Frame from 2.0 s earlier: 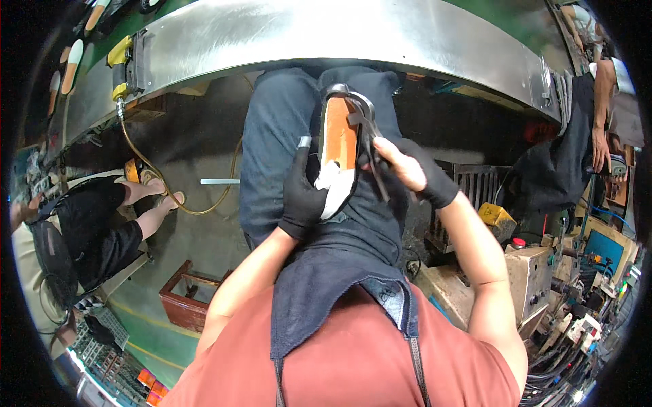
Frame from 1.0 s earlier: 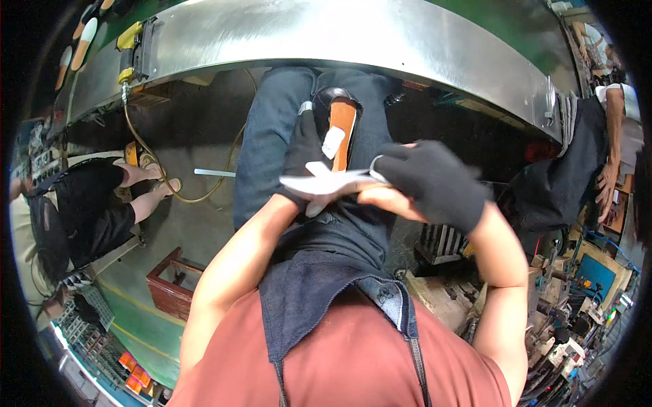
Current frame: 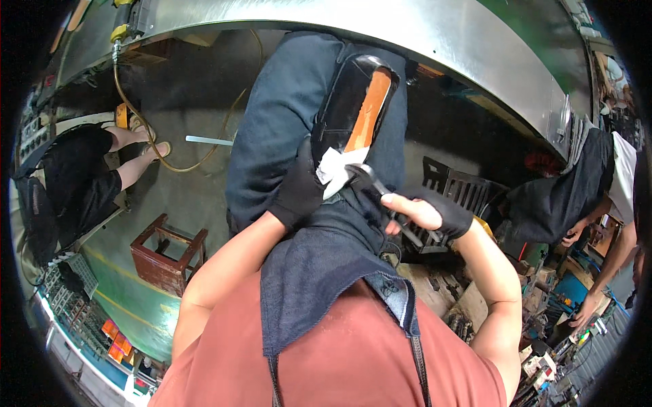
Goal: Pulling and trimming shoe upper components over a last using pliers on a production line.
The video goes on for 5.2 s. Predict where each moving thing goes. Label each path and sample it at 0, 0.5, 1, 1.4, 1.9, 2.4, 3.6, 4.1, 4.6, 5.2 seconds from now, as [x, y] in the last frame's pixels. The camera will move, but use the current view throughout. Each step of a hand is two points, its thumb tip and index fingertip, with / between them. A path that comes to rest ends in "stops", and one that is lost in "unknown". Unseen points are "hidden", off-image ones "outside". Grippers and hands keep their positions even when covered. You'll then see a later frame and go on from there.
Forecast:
metal lasting pliers: [379, 193] [387, 179] [381, 200] [401, 190] [388, 164] [357, 166] [372, 145] [408, 162] [397, 151] [363, 130]
black shoe on a last: [354, 122] [348, 128] [346, 134] [363, 120] [350, 126] [335, 119] [345, 120] [334, 125] [336, 124] outside
left hand: [338, 169]/[320, 138] [325, 176]/[319, 149] [311, 197]/[298, 141] [354, 130]/[340, 92] [330, 125]/[323, 115] [329, 150]/[319, 120] [339, 113]/[339, 103] [338, 111]/[345, 101] [346, 157]/[342, 108] outside
right hand: [381, 195]/[381, 217] [387, 192]/[397, 197] [386, 212]/[399, 210] [402, 212]/[403, 221] [396, 182]/[406, 190] [370, 177]/[388, 165] [380, 165]/[395, 167] [408, 176]/[417, 179] [403, 168]/[405, 180] [367, 116]/[353, 133]

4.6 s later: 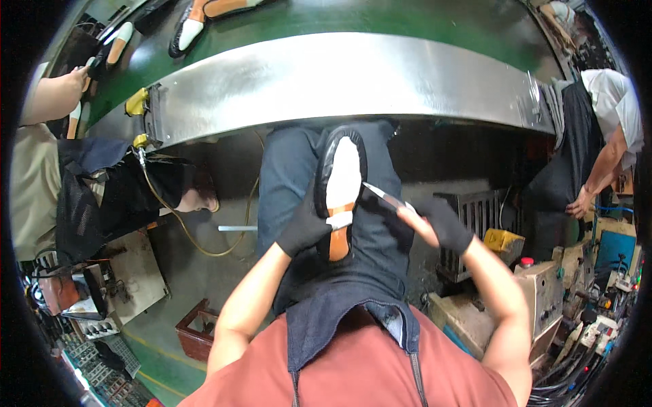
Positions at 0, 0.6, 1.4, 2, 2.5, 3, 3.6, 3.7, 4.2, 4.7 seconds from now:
metal lasting pliers: [389, 199] [362, 190] [365, 186] [393, 215] [355, 208] [336, 202] [344, 208] [346, 209] [354, 216] [356, 176]
black shoe on a last: [341, 191] [382, 1] [382, 1] [382, 1] [382, 1] hidden hidden hidden hidden hidden
black shoe on a last: [232, 6] [232, 6] outside [298, 219] [329, 213] [325, 208] [330, 256] [335, 266] [326, 204] [334, 203]
left hand: [348, 217]/[336, 179] [301, 53]/[307, 47] [256, 12]/[241, 21] [302, 218]/[298, 180] [317, 153]/[344, 161] [312, 154]/[336, 155] [343, 299]/[311, 201] [341, 310]/[313, 220] [303, 197]/[332, 195] [337, 219]/[307, 188]
right hand: [397, 212]/[404, 221] [361, 177]/[355, 195] [360, 171]/[359, 186] [395, 224]/[385, 245] [360, 211]/[337, 221] [337, 218]/[335, 232] [352, 307]/[351, 295] [365, 319]/[364, 303] [362, 242]/[364, 251] [360, 190]/[371, 198]

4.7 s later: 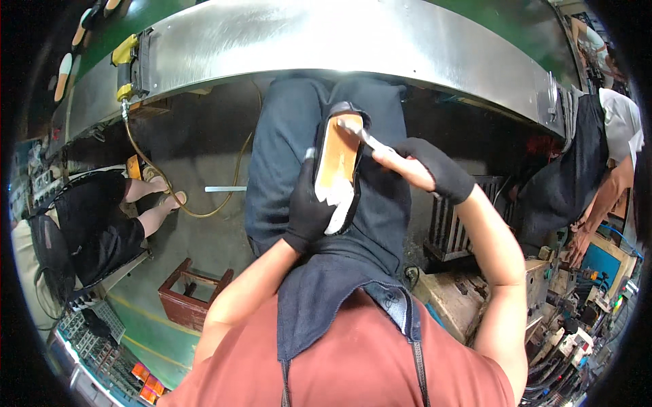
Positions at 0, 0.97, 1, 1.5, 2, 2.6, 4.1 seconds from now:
metal lasting pliers: [369, 140] [333, 150] [351, 166] [356, 202] [358, 197] [319, 259] [365, 170]
black shoe on a last: [338, 168] [338, 168] [338, 166] [344, 159] [342, 155] [344, 156] [344, 133]
left hand: [339, 185]/[309, 147] [337, 166]/[333, 145] [339, 173]/[337, 154] [313, 190]/[326, 198] [337, 192]/[322, 175] [337, 192]/[327, 178] [343, 186]/[313, 151]
right hand: [374, 157]/[382, 167] [363, 170]/[381, 161] [353, 177]/[365, 165] [374, 216]/[386, 211] [379, 214]/[397, 200] [339, 268]/[355, 248] [375, 182]/[392, 167]

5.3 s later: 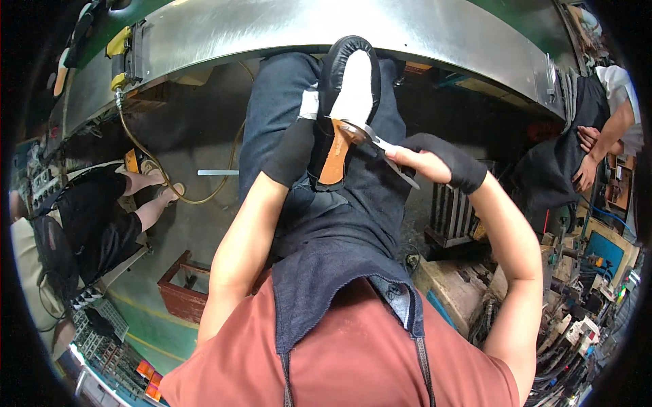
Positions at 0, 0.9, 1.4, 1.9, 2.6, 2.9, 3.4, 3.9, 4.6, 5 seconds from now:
metal lasting pliers: [379, 146] [364, 144] [377, 141] [343, 165] [390, 161] [359, 168] [395, 169] [399, 137] [394, 143] [385, 164]
black shoe on a last: [344, 114] [347, 111] [350, 108] [351, 108] [353, 110] [356, 109] [355, 128] [358, 131] [359, 132] [366, 13]
left hand: [309, 104]/[332, 109] [312, 105]/[337, 107] [346, 119]/[320, 91] [356, 148]/[325, 99] [332, 104]/[327, 105] [356, 117]/[332, 89] [355, 151]/[319, 94] [365, 158]/[332, 100] [360, 158]/[325, 100] [357, 16]/outside
right hand: [385, 154]/[395, 169] [375, 161]/[383, 170] [392, 158]/[404, 161] [360, 181]/[389, 164] [394, 173]/[396, 187] [387, 198]/[402, 185] [393, 178]/[381, 195] [405, 165]/[409, 182] [395, 157]/[386, 179] [391, 163]/[364, 187]

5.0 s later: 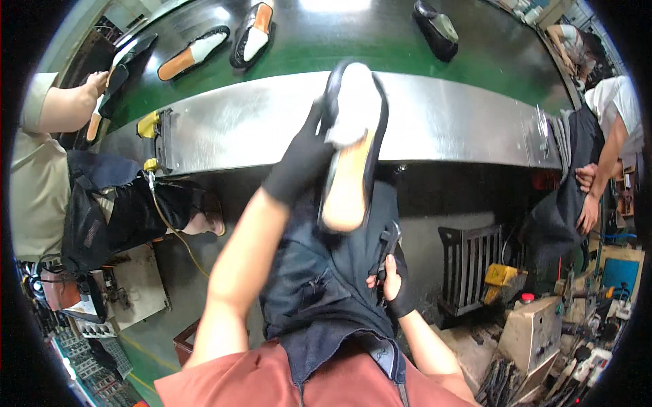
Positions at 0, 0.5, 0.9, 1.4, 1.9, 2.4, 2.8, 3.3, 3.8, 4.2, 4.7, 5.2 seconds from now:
metal lasting pliers: [387, 254] [375, 225] [372, 223] [381, 242] [355, 247] [338, 240] [339, 334] [344, 337] [349, 272] [371, 320] [380, 325] [385, 324]
black shoe on a last: [352, 144] outside outside hidden hidden hidden hidden hidden hidden hidden hidden hidden
black shoe on a last: [253, 35] [261, 23] [243, 45] [308, 260] [327, 236] [327, 236] [320, 297] [325, 295] [315, 249] [315, 288] [317, 289] [325, 289]
left hand: [349, 137]/[334, 103] [289, 43]/[278, 29] [245, 60]/[262, 66] [318, 267]/[306, 231] [331, 195]/[338, 181] [317, 196]/[338, 200] [320, 283]/[336, 260] [331, 312]/[341, 284] [292, 197]/[320, 218] [313, 302]/[323, 241] [339, 319]/[325, 260] [328, 304]/[305, 282]
right hand: [392, 254]/[369, 275] [373, 211]/[367, 235] [371, 206]/[362, 228] [382, 259]/[361, 264] [358, 269]/[344, 273] [331, 256]/[332, 267] [344, 328]/[349, 313] [345, 332]/[350, 314] [341, 283]/[331, 280] [355, 324]/[358, 313] [367, 334]/[366, 319] [378, 331]/[382, 317]

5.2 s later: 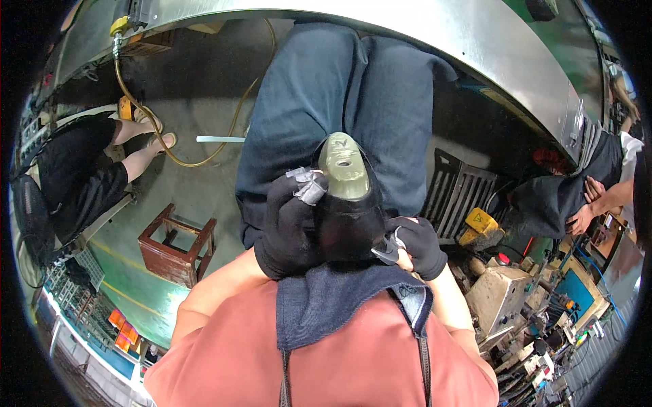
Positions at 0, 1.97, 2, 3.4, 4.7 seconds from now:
metal lasting pliers: [392, 249] [378, 142] [378, 140] [328, 245] [383, 174]
black shoe on a last: [348, 198] [366, 124] stops
left hand: [339, 216]/[320, 182] [362, 159]/[333, 116] [361, 158]/[332, 115] [353, 180]/[352, 156] [336, 111]/[333, 90]
right hand: [383, 257]/[389, 240] [396, 158]/[417, 155] [392, 152]/[414, 149] [363, 266]/[370, 232] [395, 193]/[401, 192]

